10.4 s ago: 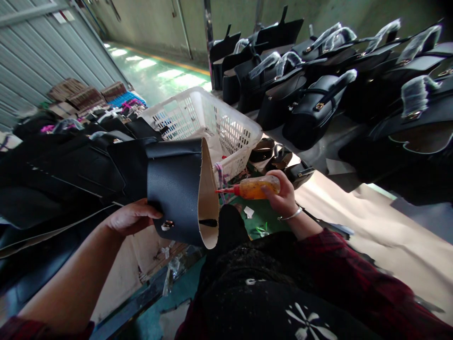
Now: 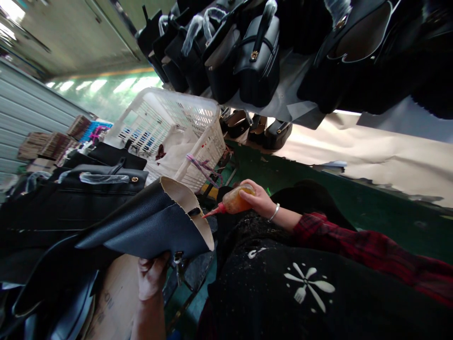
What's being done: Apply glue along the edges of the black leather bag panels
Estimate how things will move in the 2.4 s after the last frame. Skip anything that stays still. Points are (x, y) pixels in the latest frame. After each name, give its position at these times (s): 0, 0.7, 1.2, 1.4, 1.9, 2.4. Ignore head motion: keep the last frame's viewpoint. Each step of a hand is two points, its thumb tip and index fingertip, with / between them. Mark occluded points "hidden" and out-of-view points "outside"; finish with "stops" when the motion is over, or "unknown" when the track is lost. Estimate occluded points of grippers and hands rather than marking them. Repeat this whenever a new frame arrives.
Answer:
glue squeeze bottle with red nozzle: (235, 199) (235, 198) (236, 212) (233, 207) (234, 200) (235, 214)
right hand: (238, 193)/(240, 191) (241, 189)/(241, 191) (237, 201)/(237, 202) (238, 197)/(238, 198) (239, 191)/(238, 192) (237, 203)/(236, 204)

